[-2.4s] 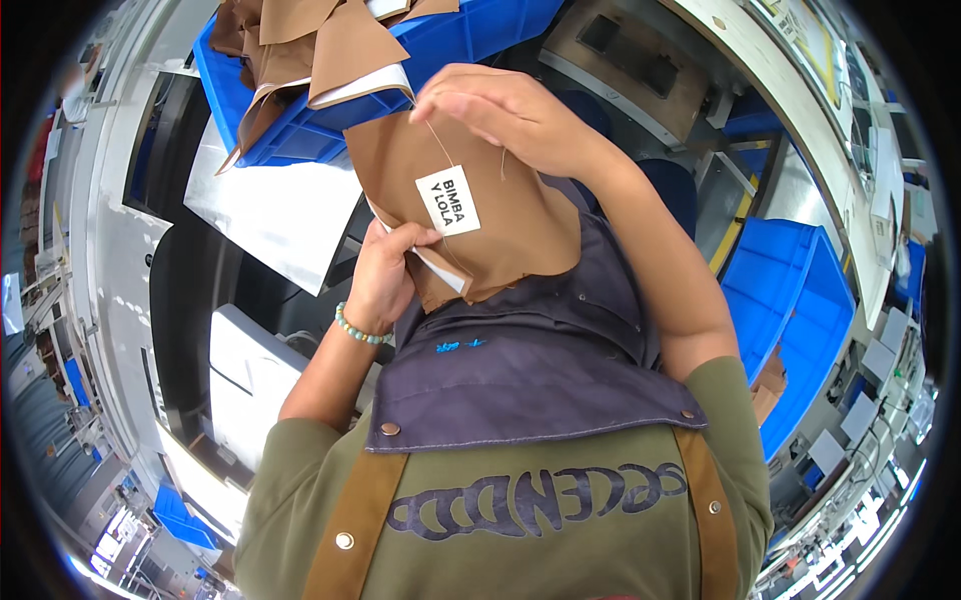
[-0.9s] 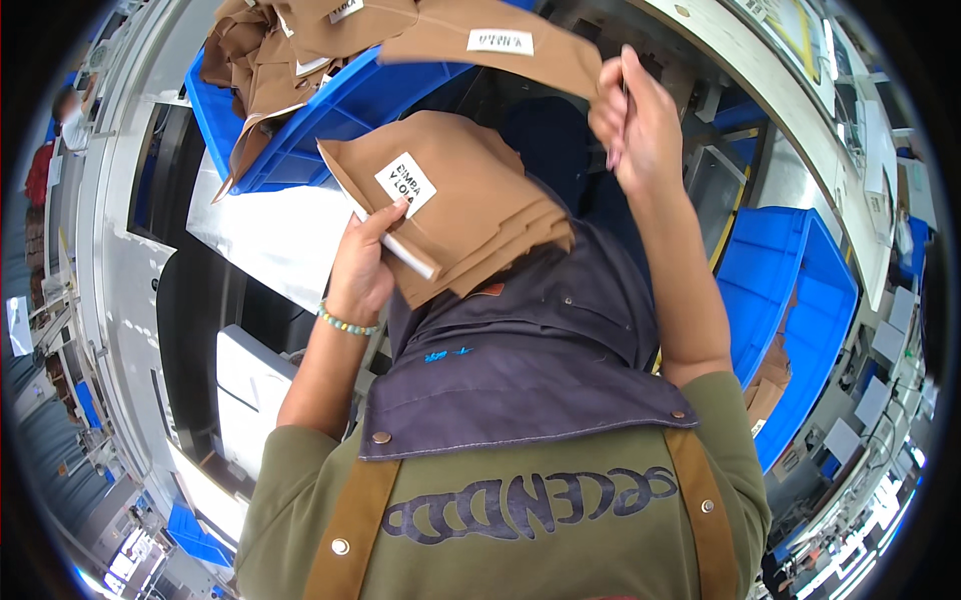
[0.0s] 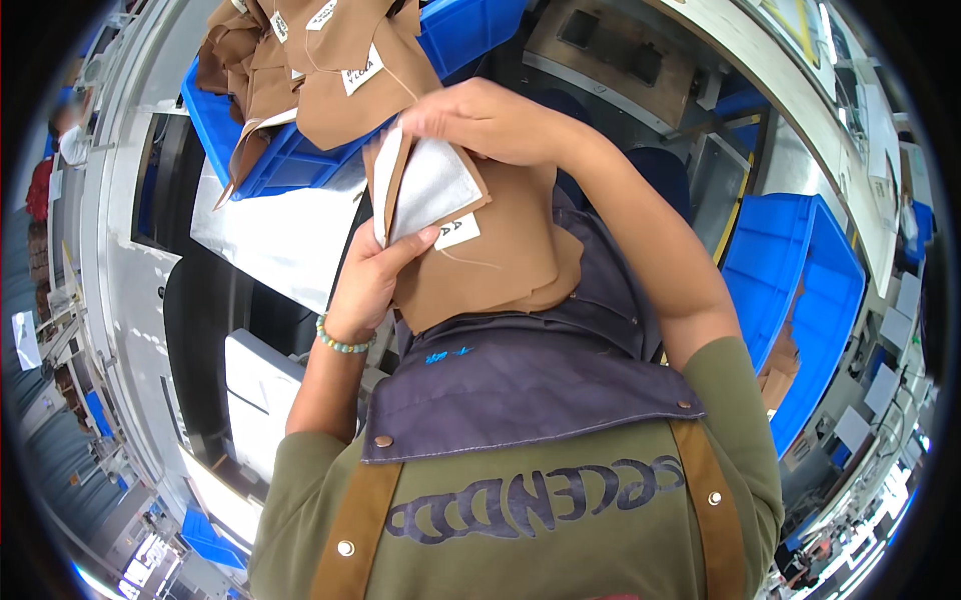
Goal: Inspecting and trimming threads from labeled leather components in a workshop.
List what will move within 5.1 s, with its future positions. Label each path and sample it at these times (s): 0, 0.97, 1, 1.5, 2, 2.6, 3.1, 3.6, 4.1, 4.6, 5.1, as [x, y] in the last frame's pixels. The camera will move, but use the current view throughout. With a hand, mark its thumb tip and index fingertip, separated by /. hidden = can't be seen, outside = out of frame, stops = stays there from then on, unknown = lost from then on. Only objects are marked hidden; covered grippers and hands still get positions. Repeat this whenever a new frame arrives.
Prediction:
stack of brown labeled leather pieces: [473, 240] [463, 203] [462, 198] [468, 210] [432, 197] [443, 195] [420, 196] [440, 168] [411, 229] [411, 210] [418, 206]
brown leather piece with label: [363, 72] [558, 35] [550, 57] [500, 195] hidden hidden hidden hidden hidden hidden hidden
brown leather piece with label: hidden [403, 20] [403, 20] [403, 20] [480, 57] [501, 23] [508, 23] [452, 162] [408, 228] [408, 218] hidden
brown leather piece with label: hidden hidden hidden hidden hidden hidden hidden [410, 41] [412, 70] [447, 54] [456, 61]
left hand: [428, 231]/[433, 210] [415, 209]/[424, 192] [420, 204]/[433, 189] [451, 210]/[452, 190] [367, 213]/[371, 194] [391, 216]/[392, 202] [372, 207]/[376, 195] [390, 196]/[403, 179] [373, 219]/[373, 198] [376, 214]/[382, 202] [368, 203]/[382, 191]
right hand: [415, 127]/[403, 142] [584, 74]/[567, 82] [565, 114]/[549, 123] [494, 150]/[468, 162] [504, 120]/[511, 108] [512, 83]/[529, 74] [550, 49]/[545, 51] [435, 261]/[446, 262] [425, 155]/[434, 161] [466, 124]/[478, 112] [491, 108]/[479, 121]

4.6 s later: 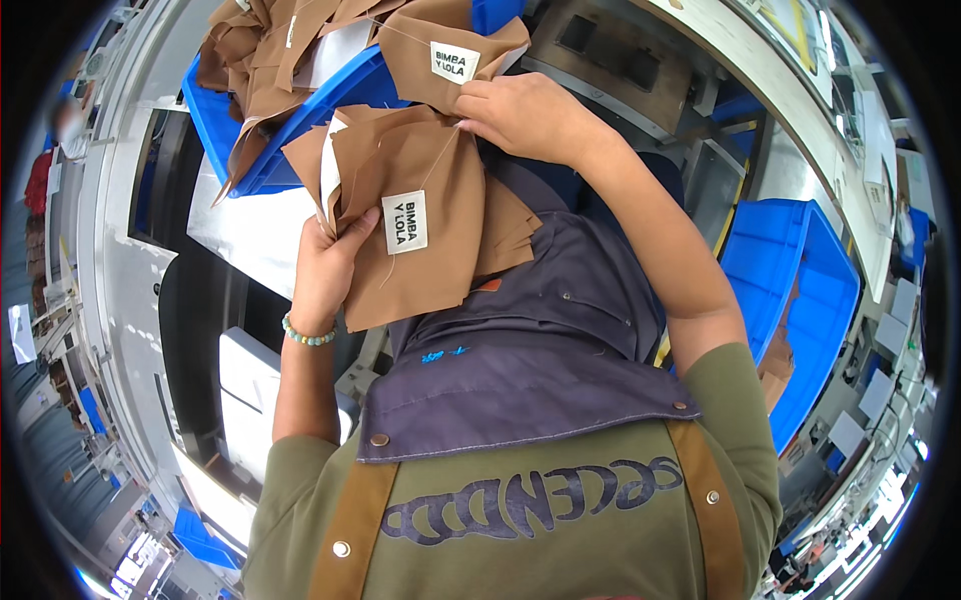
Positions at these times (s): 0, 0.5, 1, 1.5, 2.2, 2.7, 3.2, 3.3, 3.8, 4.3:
stack of brown labeled leather pieces: [408, 210] [415, 207] [430, 166] [428, 228] [428, 202] [458, 165] [449, 225] [443, 216] [430, 211] [424, 203]
brown leather piece with label: [447, 57] [457, 64] [433, 162] [422, 222] hidden hidden hidden hidden hidden hidden
brown leather piece with label: hidden hidden [368, 51] [399, 65] [459, 64] [469, 154] [458, 218] [448, 212] [432, 206] [421, 202]
brown leather piece with label: hidden hidden hidden hidden [361, 32] [361, 32] [361, 32] [390, 46] [451, 37] [499, 27]
left hand: [375, 214]/[380, 202] [366, 203]/[381, 191] [403, 195]/[402, 176] [374, 220]/[380, 203] [389, 197]/[395, 185] [400, 172]/[412, 161] [399, 209]/[403, 196] [386, 210]/[392, 197] [380, 211]/[385, 199] [370, 213]/[377, 203]
right hand: [465, 126]/[476, 115] [489, 110]/[478, 123] [427, 261]/[429, 263] [428, 139]/[435, 148] [513, 88]/[508, 107] [467, 237]/[476, 240] [401, 119]/[400, 129] [438, 106]/[447, 107] [484, 86]/[502, 80] [513, 59]/[525, 55]

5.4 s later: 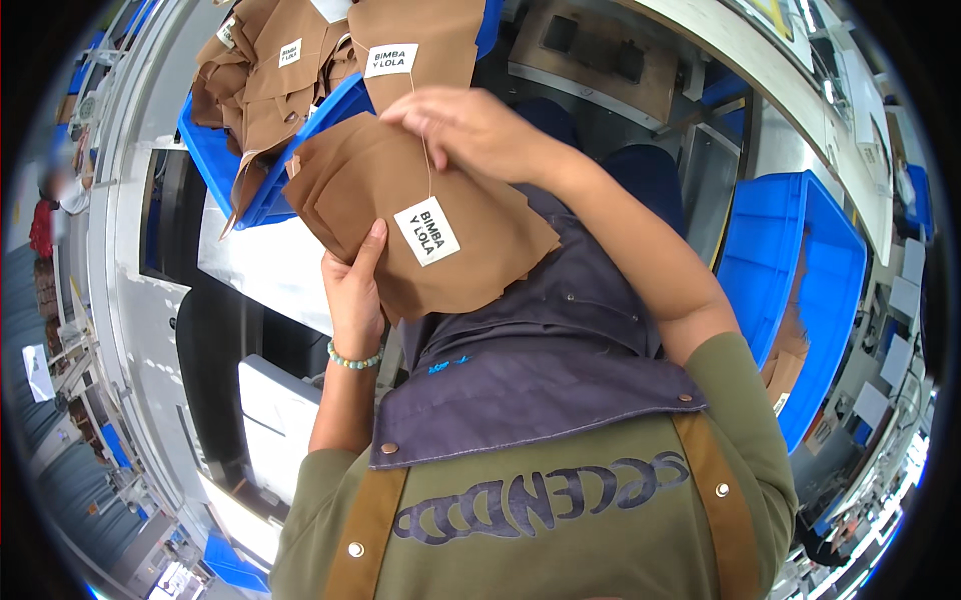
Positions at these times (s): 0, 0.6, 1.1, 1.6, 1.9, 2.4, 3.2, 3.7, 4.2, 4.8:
stack of brown labeled leather pieces: [417, 222] [418, 209] [425, 197] [732, 144] [838, 262] [786, 354] stops
stack of brown labeled leather pieces: [417, 48] [473, 35] [498, 36] [523, 70] [539, 94] [515, 100] [460, 168] [434, 211] [392, 246] [376, 218]
brown leather piece with label: hidden hidden hidden hidden hidden hidden [388, 60] [388, 60] [375, 114] [388, 116]
left hand: [380, 226]/[376, 210] [374, 216]/[375, 206] [388, 203]/[385, 192] [689, 72]/[696, 73] [862, 248]/[856, 237] [597, 158]/[598, 140] [394, 159]/[429, 146] [401, 206]/[409, 192] [374, 247]/[373, 207] [321, 205]/[329, 193]
right hand: [416, 122]/[399, 126] [469, 114]/[479, 91] [503, 104]/[520, 93] [513, 122]/[509, 105] [588, 262]/[581, 246] [508, 145]/[491, 141] [482, 235]/[477, 232] [502, 117]/[477, 131] [426, 187]/[437, 174] [417, 175]/[416, 169]

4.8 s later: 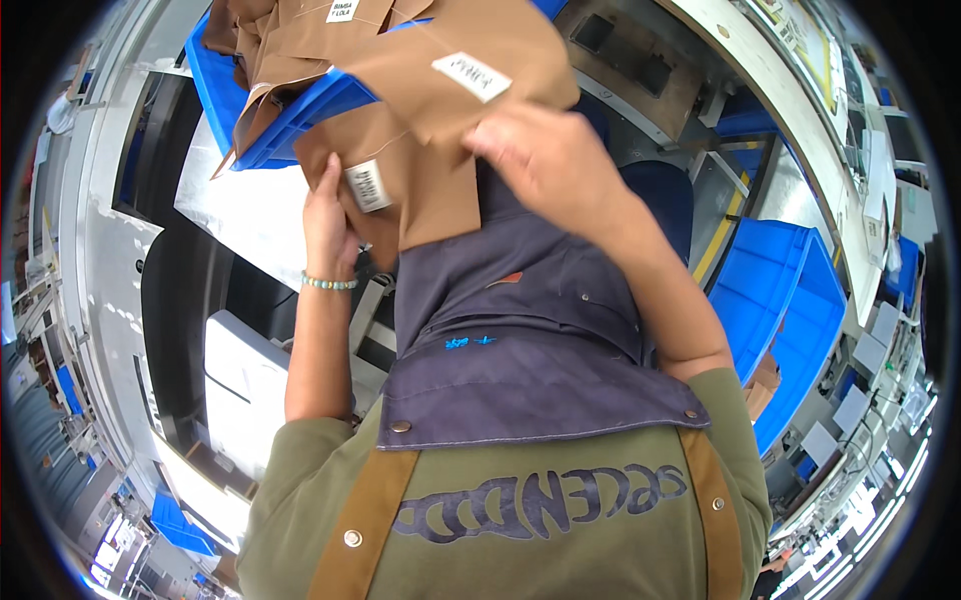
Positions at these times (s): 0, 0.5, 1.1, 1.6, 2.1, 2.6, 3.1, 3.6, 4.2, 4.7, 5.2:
stack of brown labeled leather pieces: [393, 183] [423, 156] [427, 216] [410, 229] [410, 226] [393, 204] [434, 170] [411, 214] [400, 229] [399, 238] [404, 230]
brown leather piece with label: [468, 75] [433, 150] hidden hidden hidden hidden hidden hidden hidden hidden hidden
brown leather piece with label: [345, 21] [345, 21] [463, 86] [436, 125] [449, 120] [493, 56] [463, 161] [414, 217] hidden hidden hidden
brown leather piece with label: hidden hidden [406, 28] [406, 28] [406, 28] [406, 28] [406, 28] [406, 28] [478, 88] [480, 111] [480, 107]
left hand: [334, 157]/[343, 145] [389, 156]/[413, 141] [377, 246]/[389, 236] [351, 249]/[360, 250] [357, 233]/[363, 236] [359, 210]/[373, 195] [375, 173]/[402, 153] [376, 201]/[379, 177] [361, 228]/[368, 208] [358, 236]/[369, 220] [370, 227]/[378, 213]
right hand: [479, 150]/[474, 142] [435, 244]/[456, 244] [457, 158]/[466, 163] [469, 193]/[470, 186] [492, 171]/[504, 155] [509, 118]/[525, 108] [423, 259]/[445, 249] [512, 91]/[485, 94] [475, 150]/[483, 141] [491, 182]/[495, 173] [489, 164]/[504, 157]

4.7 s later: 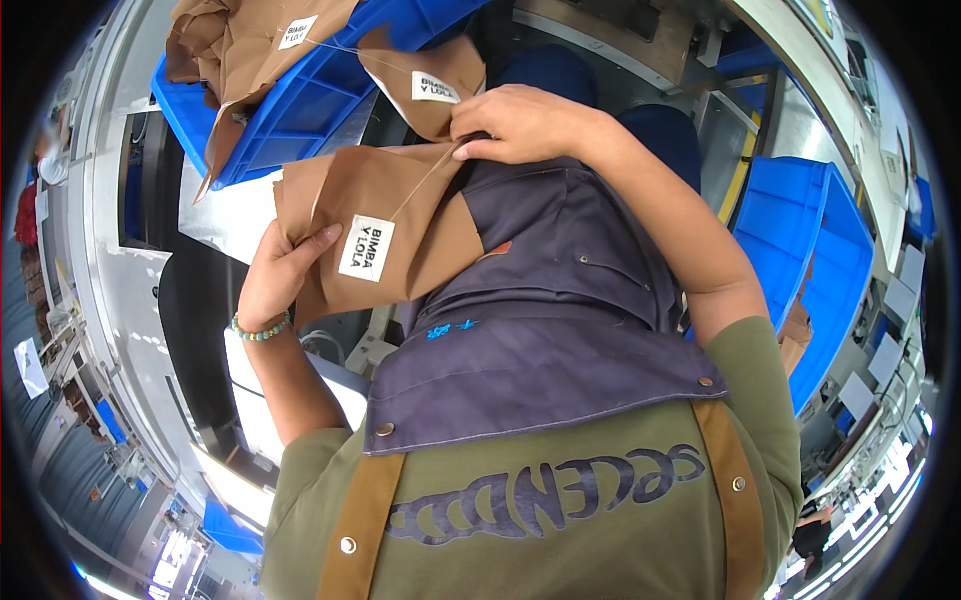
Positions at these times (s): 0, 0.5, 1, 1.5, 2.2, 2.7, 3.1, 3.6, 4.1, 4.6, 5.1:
stack of brown labeled leather pieces: [375, 225] [379, 217] [377, 215] [383, 154] [305, 168] [355, 237] [340, 218] [329, 199] [324, 159] [349, 148] [323, 201]
brown leather piece with label: [426, 82] [428, 78] [444, 60] [401, 134] hidden hidden hidden hidden hidden hidden hidden
brown leather piece with label: [297, 33] [297, 33] [297, 33] [297, 33] [297, 33] [351, 74] [384, 57] [402, 45] [357, 131] [363, 144] hidden
brown leather piece with label: hidden hidden hidden hidden hidden hidden hidden hidden hidden [311, 41] [366, 57]
left hand: [334, 231]/[344, 213] [343, 220]/[352, 205] [335, 213]/[346, 196] [344, 179]/[362, 158] [276, 181]/[286, 176] [344, 232]/[345, 233] [316, 225]/[325, 227] [306, 202]/[319, 194] [315, 166]/[329, 154] [336, 164]/[345, 156] [301, 206]/[310, 207]
right hand: [462, 152]/[467, 142] [458, 134]/[475, 124] [459, 103]/[477, 103] [404, 239]/[421, 228] [453, 124]/[434, 139] [366, 171]/[360, 182] [420, 125]/[433, 110] [426, 103]/[444, 97] [397, 175]/[403, 181] [382, 175]/[379, 189] [418, 125]/[434, 113]

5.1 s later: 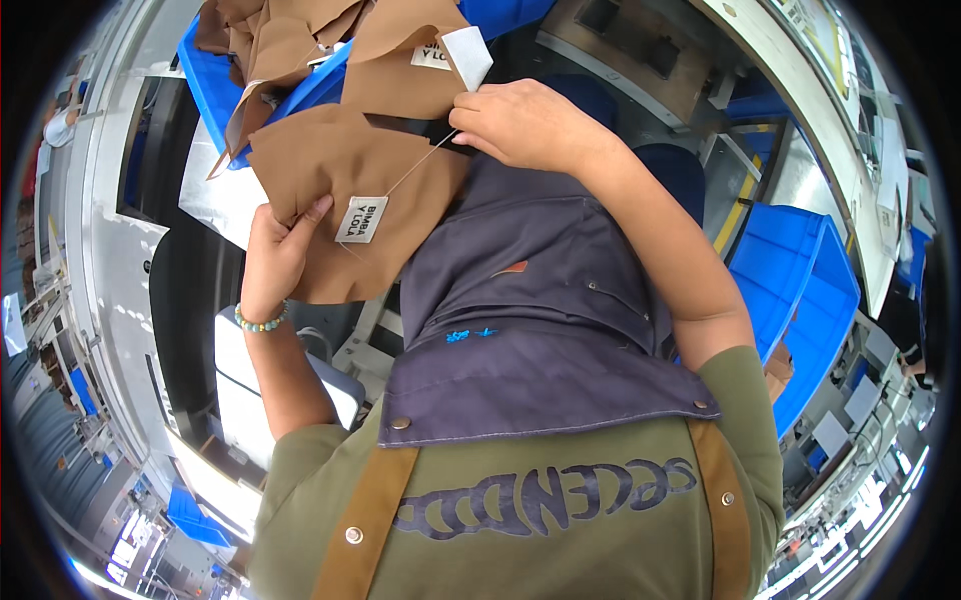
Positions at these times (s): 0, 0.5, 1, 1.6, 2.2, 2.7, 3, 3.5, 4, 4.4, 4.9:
stack of brown labeled leather pieces: [353, 198] [373, 177] [409, 153] [340, 184] [353, 193] [408, 162] [426, 155] [444, 216] [405, 183] [392, 158] [468, 144]
brown leather piece with label: [413, 60] [432, 63] [432, 143] hidden hidden hidden hidden hidden hidden hidden hidden
brown leather piece with label: hidden hidden [367, 31] [367, 31] [445, 51] [434, 143] [436, 159] hidden hidden hidden hidden
brown leather piece with label: hidden hidden hidden hidden hidden [312, 37] [312, 37] [352, 38] [467, 39] [549, 64] [471, 145]
left hand: [330, 200]/[338, 202] [346, 169]/[354, 157] [390, 157]/[390, 144] [344, 214]/[336, 217] [336, 201]/[338, 204] [346, 170]/[368, 154] [400, 164]/[401, 150] [402, 230]/[400, 192] [355, 185]/[353, 161] [393, 162]/[385, 147] [416, 164]/[429, 149]
right hand: [458, 138]/[473, 128] [456, 128]/[451, 134] [420, 236]/[420, 237] [392, 103]/[362, 110] [456, 121]/[472, 115] [424, 232]/[432, 226] [426, 266]/[430, 252] [429, 134]/[423, 136] [553, 107]/[570, 107] [552, 200]/[562, 195] [434, 274]/[450, 276]

